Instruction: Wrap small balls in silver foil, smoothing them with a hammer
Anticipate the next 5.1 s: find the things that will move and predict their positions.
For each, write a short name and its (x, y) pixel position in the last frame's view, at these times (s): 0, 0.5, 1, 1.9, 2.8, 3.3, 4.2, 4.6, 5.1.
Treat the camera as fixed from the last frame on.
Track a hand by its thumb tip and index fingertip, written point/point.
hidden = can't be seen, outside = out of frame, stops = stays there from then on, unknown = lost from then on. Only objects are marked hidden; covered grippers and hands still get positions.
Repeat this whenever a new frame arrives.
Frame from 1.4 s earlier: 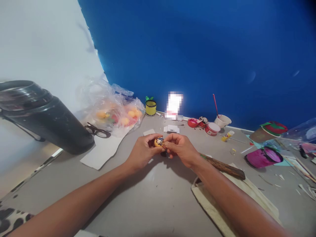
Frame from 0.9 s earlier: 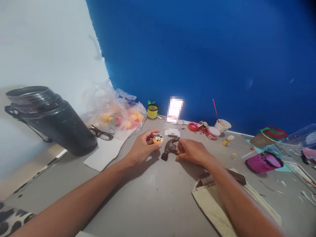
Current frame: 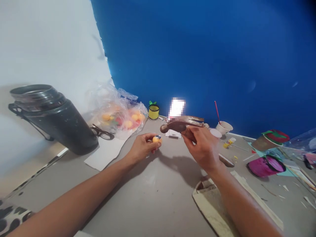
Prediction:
small yellow ball with silver covering: (157, 140) (157, 141) (159, 140) (156, 140) hidden hidden (152, 143) (157, 148) (160, 150)
claw hammer with wooden handle: (190, 134) (192, 143) (194, 141) (198, 156) (194, 156) (199, 157) (211, 159) stops
left hand: (162, 144)/(162, 142) (161, 145)/(161, 137) (160, 146)/(158, 130) (157, 138)/(159, 135) (156, 143)/(155, 148) (157, 144)/(155, 148) (160, 144)/(159, 148) (167, 149)/(164, 153) (167, 159)/(166, 152)
right hand: (183, 134)/(183, 134) (181, 137)/(180, 136) (183, 136)/(182, 133) (187, 160)/(187, 158) (184, 160)/(182, 153) (184, 161)/(182, 152) (177, 149)/(178, 149) (167, 150)/(168, 150) (168, 150)/(169, 151)

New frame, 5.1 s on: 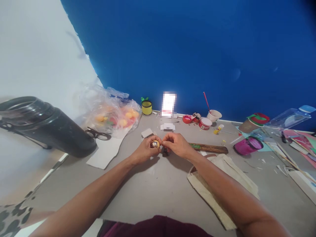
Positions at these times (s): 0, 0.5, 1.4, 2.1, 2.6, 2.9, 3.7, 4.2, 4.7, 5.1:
small yellow ball with silver covering: (155, 144) (158, 140) (158, 140) (158, 139) (154, 134) (152, 136) (138, 126) hidden hidden hidden
claw hammer with wooden handle: (198, 147) (198, 147) (198, 147) (198, 147) (187, 146) (183, 128) (187, 136) (187, 150) stops
left hand: (162, 151)/(161, 145) (164, 145)/(163, 136) (164, 144)/(162, 135) (163, 142)/(161, 133) (159, 139)/(156, 130) (157, 140)/(154, 132) (144, 128)/(141, 123) (149, 138)/(150, 142) stops
right hand: (163, 143)/(164, 144) (163, 139)/(164, 139) (162, 140)/(162, 140) (163, 138)/(165, 139) (176, 149)/(177, 143) (176, 128)/(176, 127) (174, 135)/(174, 129) (168, 158)/(168, 151) (168, 160)/(169, 153) (168, 161)/(170, 153)

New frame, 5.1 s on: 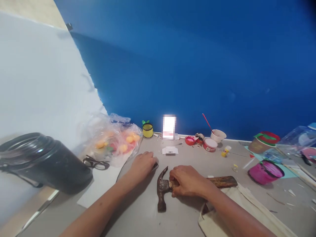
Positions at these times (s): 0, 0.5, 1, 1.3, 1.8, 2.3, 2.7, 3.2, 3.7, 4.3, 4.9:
small yellow ball with silver covering: hidden hidden (146, 157) (150, 169) (150, 172) (154, 166) (154, 165) stops
claw hammer with wooden handle: (193, 184) (203, 186) stops
left hand: (150, 164)/(151, 169) (150, 164)/(152, 168) (155, 160)/(154, 161) (157, 161)/(156, 154) (156, 159)/(160, 162) (154, 161)/(157, 158) (154, 159)/(159, 158) (154, 160)/(159, 159) (156, 163)/(159, 158) (156, 162)/(157, 158) (158, 165)/(158, 158)
right hand: (173, 196)/(174, 185) (177, 175)/(179, 171) (209, 124)/(214, 128) (158, 164)/(156, 160) (162, 162)/(160, 163) (160, 166)/(164, 166) (159, 170)/(160, 168) (158, 168)/(160, 167) (162, 165)/(164, 164) stops

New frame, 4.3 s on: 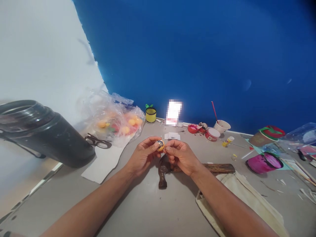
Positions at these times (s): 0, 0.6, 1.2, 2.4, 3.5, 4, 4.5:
small yellow ball with silver covering: (160, 145) (161, 146) (160, 145) (151, 138) (145, 136) hidden hidden
claw hammer with wooden handle: (208, 168) (208, 168) (208, 168) (200, 156) (195, 156) (191, 164) (193, 166)
left hand: (162, 143)/(162, 140) (163, 147)/(163, 141) (164, 147)/(162, 142) (158, 141)/(154, 135) (149, 138)/(146, 135) (152, 150)/(151, 153) (153, 148)/(153, 151)
right hand: (166, 148)/(166, 149) (166, 147)/(167, 147) (167, 147)/(168, 148) (178, 157)/(178, 156) (177, 157)/(178, 155) (175, 168)/(178, 165) (175, 169)/(176, 160)

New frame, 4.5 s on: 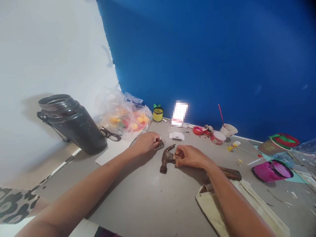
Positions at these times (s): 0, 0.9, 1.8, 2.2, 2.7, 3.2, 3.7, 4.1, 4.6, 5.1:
small yellow ball with silver covering: hidden (159, 151) (161, 147) (161, 148) (161, 149) (161, 149) (160, 149) (159, 145) (156, 143) (158, 145)
claw hammer with wooden handle: (195, 164) (205, 165) (205, 165) (205, 165) (205, 165) (205, 165) (205, 165) (190, 163) (194, 145) (193, 143)
left hand: (158, 144)/(157, 147) (163, 150)/(166, 148) (166, 152)/(164, 142) (166, 152)/(164, 144) (167, 154)/(164, 145) (165, 153)/(163, 145) (165, 154)/(162, 145) (165, 153)/(163, 142) (161, 146)/(158, 140) (163, 148)/(161, 144)
right hand: (177, 166)/(179, 158) (168, 147)/(170, 149) (166, 150)/(168, 150) (165, 149)/(167, 150) (165, 150)/(167, 151) (165, 150)/(166, 151) (162, 150)/(166, 151) (176, 164)/(178, 157) (187, 143)/(185, 141) (185, 139)/(182, 140)

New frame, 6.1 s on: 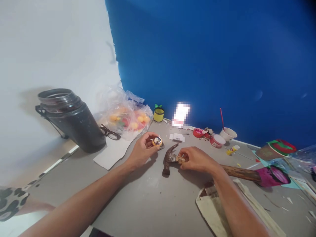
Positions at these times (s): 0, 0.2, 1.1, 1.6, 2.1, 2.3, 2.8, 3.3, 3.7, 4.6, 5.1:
small yellow ball with silver covering: (157, 142) (153, 140) (151, 137) (150, 136) (150, 136) (153, 139) (161, 150) (156, 147) (160, 150) stops
left hand: (161, 147)/(158, 139) (156, 144)/(157, 137) (156, 144)/(155, 148) (157, 139)/(156, 141) (159, 139)/(157, 140) (168, 145)/(163, 147) (165, 149)/(168, 146) (161, 152)/(161, 142) (164, 156)/(163, 147) (164, 159)/(163, 149) (164, 156)/(164, 146)
right hand: (184, 167)/(183, 162) (183, 167)/(186, 165) (190, 145)/(189, 146) (167, 153)/(167, 155) (167, 152)/(166, 153) (167, 149)/(167, 147) (171, 145)/(172, 149) (167, 149)/(168, 151) (165, 153)/(166, 154) (163, 154)/(164, 155) (170, 155)/(173, 156)

